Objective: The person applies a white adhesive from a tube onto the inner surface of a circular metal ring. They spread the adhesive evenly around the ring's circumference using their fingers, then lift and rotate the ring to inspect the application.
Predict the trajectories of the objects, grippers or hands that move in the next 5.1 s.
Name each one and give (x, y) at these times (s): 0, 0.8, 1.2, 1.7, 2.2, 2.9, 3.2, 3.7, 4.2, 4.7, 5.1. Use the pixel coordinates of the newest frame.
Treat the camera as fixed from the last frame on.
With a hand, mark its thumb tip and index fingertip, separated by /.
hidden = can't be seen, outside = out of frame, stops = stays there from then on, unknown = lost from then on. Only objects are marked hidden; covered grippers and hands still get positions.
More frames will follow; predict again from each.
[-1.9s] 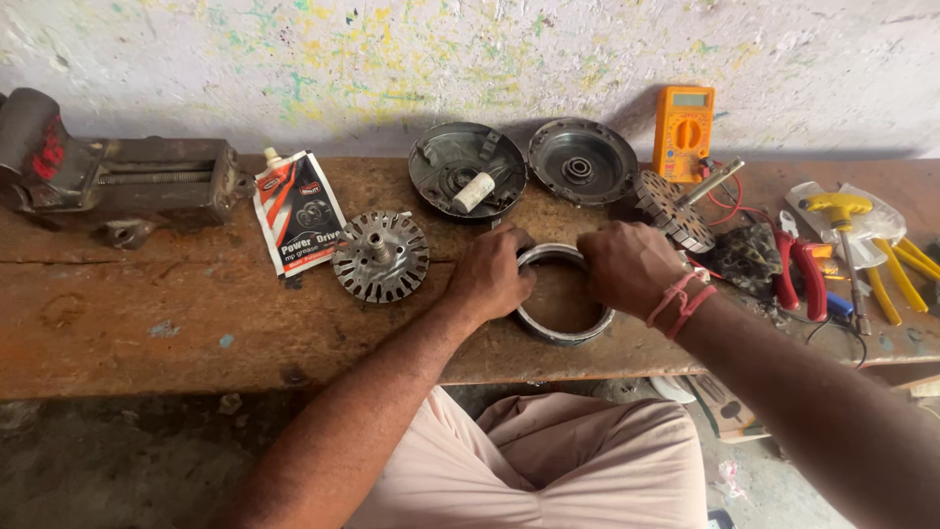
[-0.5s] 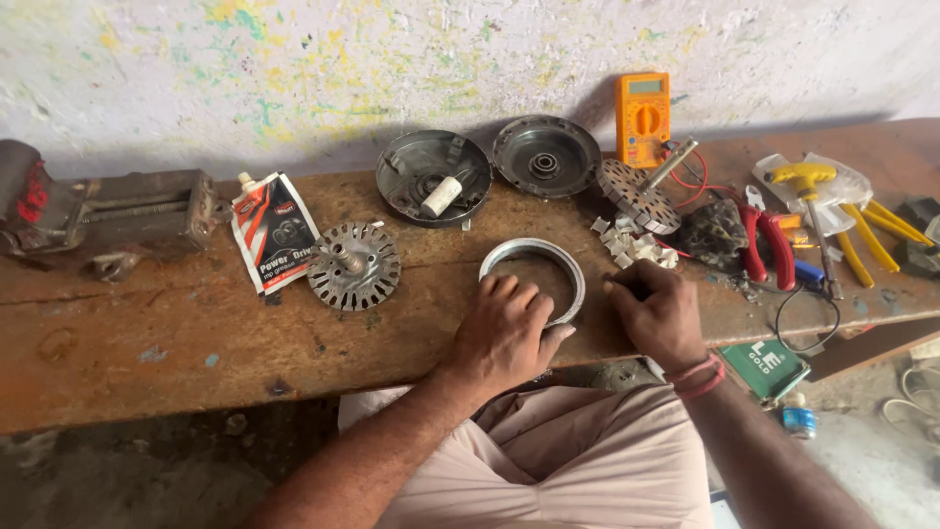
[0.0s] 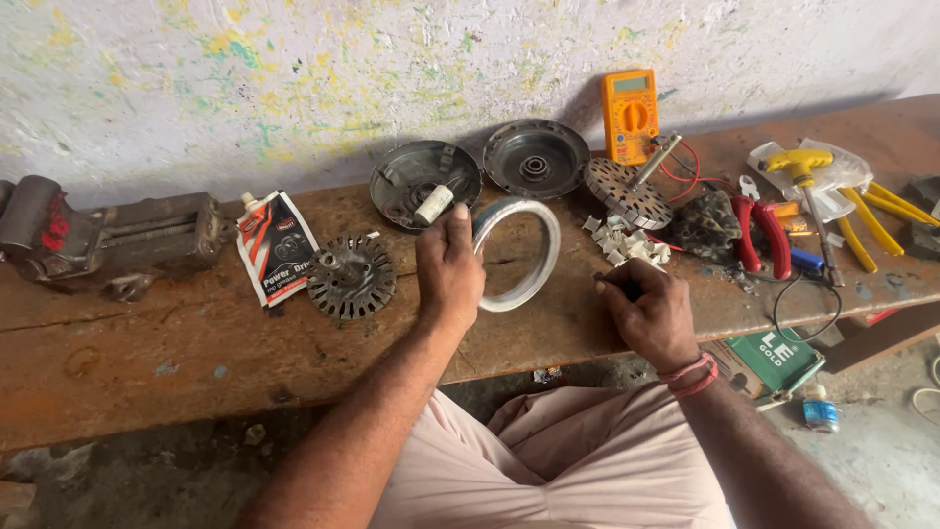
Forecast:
silver metal ring: (513, 256) (499, 255) (515, 265) (512, 265) (509, 275) (521, 283) stops
small piece of sandpaper: (620, 284) (622, 268) (613, 272) (561, 294) (565, 244) (553, 247) hidden hidden hidden hidden hidden
left hand: (458, 206)/(477, 242) (477, 238)/(458, 236) (477, 263)/(467, 237) (569, 306)/(563, 293) (516, 270)/(506, 230) (505, 261)/(507, 219) (503, 263)/(512, 226) stops
right hand: (602, 285)/(611, 278) (619, 271)/(621, 269) (604, 293)/(619, 272) (562, 326)/(566, 305) (576, 246)/(577, 241) (547, 244)/(558, 242) (534, 237)/(547, 236) (524, 241)/(535, 238) (524, 241)/(538, 240) (554, 252)/(563, 255) (541, 259)/(556, 253)

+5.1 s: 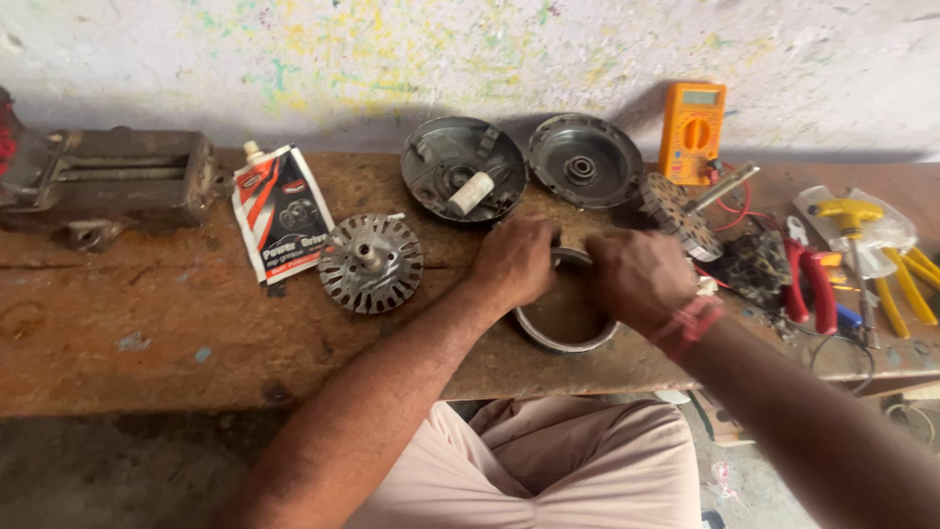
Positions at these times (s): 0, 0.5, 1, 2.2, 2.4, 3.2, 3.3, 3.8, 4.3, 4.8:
right hand: (586, 271)/(602, 267) (608, 278)/(612, 272) (605, 272)/(606, 270) (593, 264)/(594, 264) (589, 258)/(591, 261) (601, 267)/(608, 263) (565, 257)/(570, 247) (581, 252)/(585, 254) (587, 259)/(590, 259) (578, 270)/(581, 265)

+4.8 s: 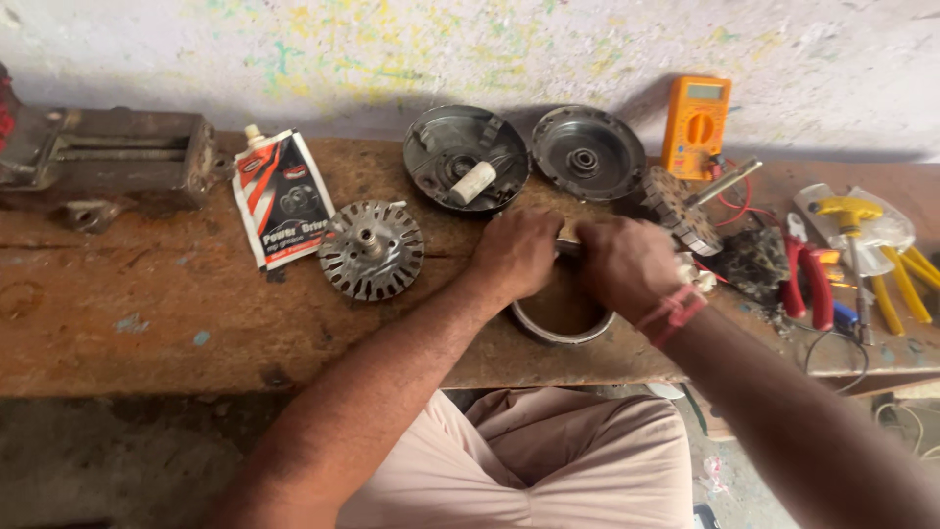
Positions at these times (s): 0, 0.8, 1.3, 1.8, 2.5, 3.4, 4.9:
silver metal ring: (562, 291) (566, 290) (572, 286) (572, 286) (582, 283) (566, 283) (570, 282)
small piece of sandpaper: hidden hidden (620, 214) (569, 191) hidden hidden hidden
left hand: (543, 246)/(551, 231) (541, 252)/(543, 238) (580, 225)/(582, 179) (573, 194)/(574, 183) (562, 234)/(540, 216) (534, 260)/(525, 232) (535, 260)/(529, 231)
right hand: (587, 260)/(590, 255) (601, 261)/(606, 267) (627, 215)/(617, 204) (579, 204)/(576, 191) (593, 243)/(595, 232) (604, 244)/(612, 246) (586, 230)/(600, 233)

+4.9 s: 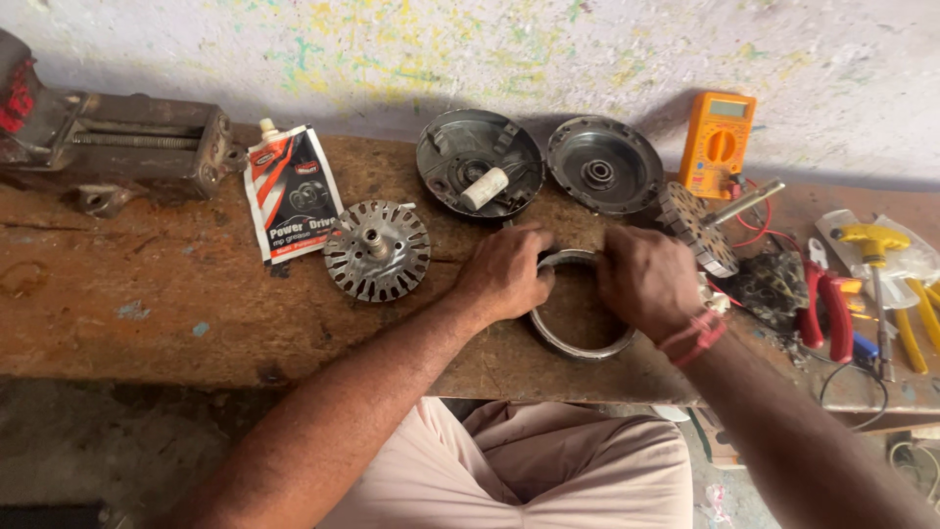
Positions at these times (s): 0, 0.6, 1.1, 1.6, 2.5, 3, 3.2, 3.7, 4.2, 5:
small piece of sandpaper: hidden hidden hidden hidden hidden hidden hidden (654, 272) (552, 210) (521, 251)
left hand: (548, 280)/(544, 251) (546, 282)/(543, 254) (545, 281)/(543, 252) (552, 280)/(547, 254) (551, 279)/(548, 245) (551, 276)/(546, 242) (553, 277)/(548, 247) (572, 244)/(558, 229) (559, 226)/(557, 211) (545, 256)/(534, 246)
right hand: (600, 253)/(614, 256) (593, 250)/(603, 257) (605, 257)/(612, 263) (614, 262)/(624, 267) (616, 261)/(617, 265) (617, 263)/(625, 266) (608, 254)/(616, 257) (666, 246)/(668, 253) (584, 245)/(588, 230) (587, 271)/(598, 255)

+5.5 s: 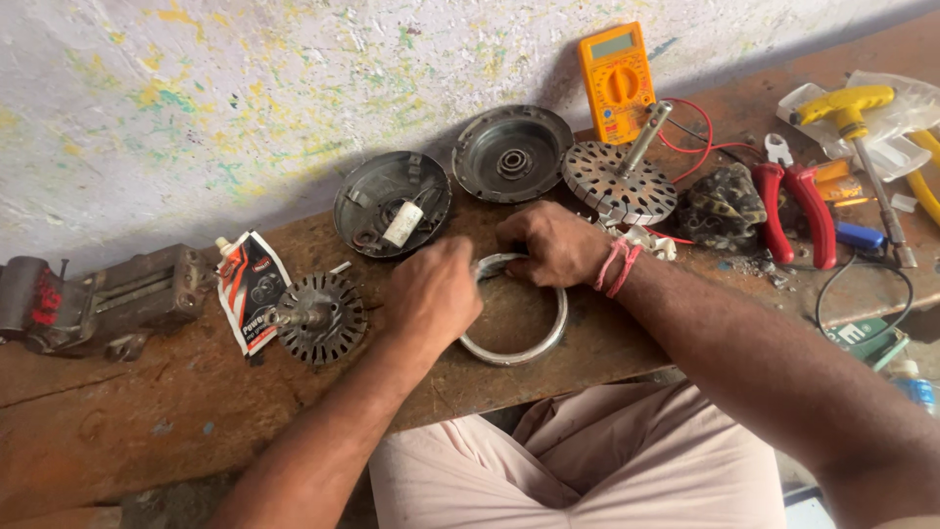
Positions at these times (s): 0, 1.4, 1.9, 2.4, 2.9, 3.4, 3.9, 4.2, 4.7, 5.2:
small piece of sandpaper: hidden (430, 252) (445, 265) (460, 279) hidden hidden hidden hidden hidden (431, 255)
left hand: (472, 274)/(462, 256) (460, 289)/(457, 270) (468, 287)/(463, 276) (460, 280)/(448, 278) (465, 287)/(462, 269) (455, 285)/(457, 272) (454, 285)/(455, 273) (486, 267)/(490, 255) (488, 269)/(488, 256) (455, 282)/(441, 283)
right hand: (514, 273)/(514, 256) (513, 278)/(514, 259) (514, 279)/(512, 260) (509, 279)/(512, 261) (509, 279)/(511, 260) (511, 280)/(509, 260) (508, 282)/(502, 262) (506, 280)/(492, 257) (513, 280)/(490, 252) (517, 280)/(509, 257)

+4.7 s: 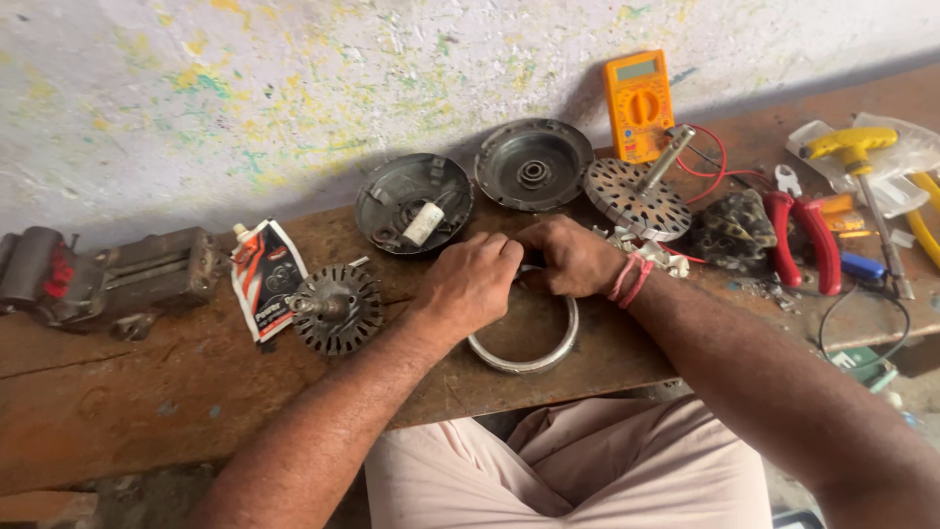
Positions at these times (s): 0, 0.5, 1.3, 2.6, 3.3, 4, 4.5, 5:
left hand: (505, 270)/(505, 257) (472, 281)/(457, 281) (473, 286)/(470, 264) (477, 290)/(466, 282) (481, 282)/(468, 272) (484, 283)/(479, 270) (486, 285)/(481, 276) (487, 290)/(478, 284)
right hand: (530, 282)/(509, 253) (534, 282)/(527, 259) (528, 280)/(531, 265) stops

